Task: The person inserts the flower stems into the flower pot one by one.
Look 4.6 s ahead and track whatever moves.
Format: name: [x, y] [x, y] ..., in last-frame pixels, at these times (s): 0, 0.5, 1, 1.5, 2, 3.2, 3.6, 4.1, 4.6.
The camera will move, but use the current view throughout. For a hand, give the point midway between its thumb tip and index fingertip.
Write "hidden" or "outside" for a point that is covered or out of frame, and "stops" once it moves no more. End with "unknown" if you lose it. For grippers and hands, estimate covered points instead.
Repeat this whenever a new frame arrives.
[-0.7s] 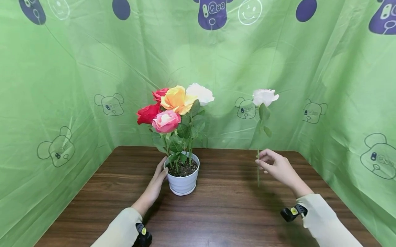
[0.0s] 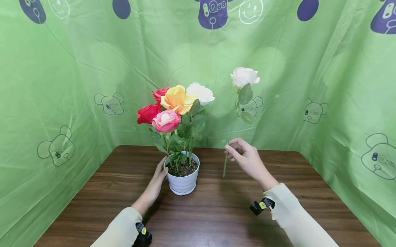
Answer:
pale pinkish-white rose with stem: [237, 109] [221, 103] [201, 111] [191, 117] [190, 122] stops
right hand: [226, 148] [205, 146] [190, 150] [186, 152] [186, 155] [186, 161] stops

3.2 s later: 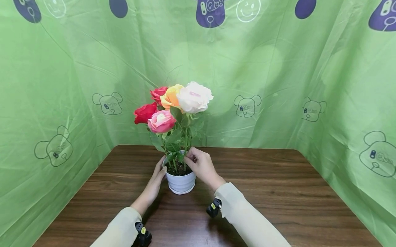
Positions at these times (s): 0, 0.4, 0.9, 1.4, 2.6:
right hand: [184, 160] [184, 161] [184, 162] [183, 161] [200, 161]

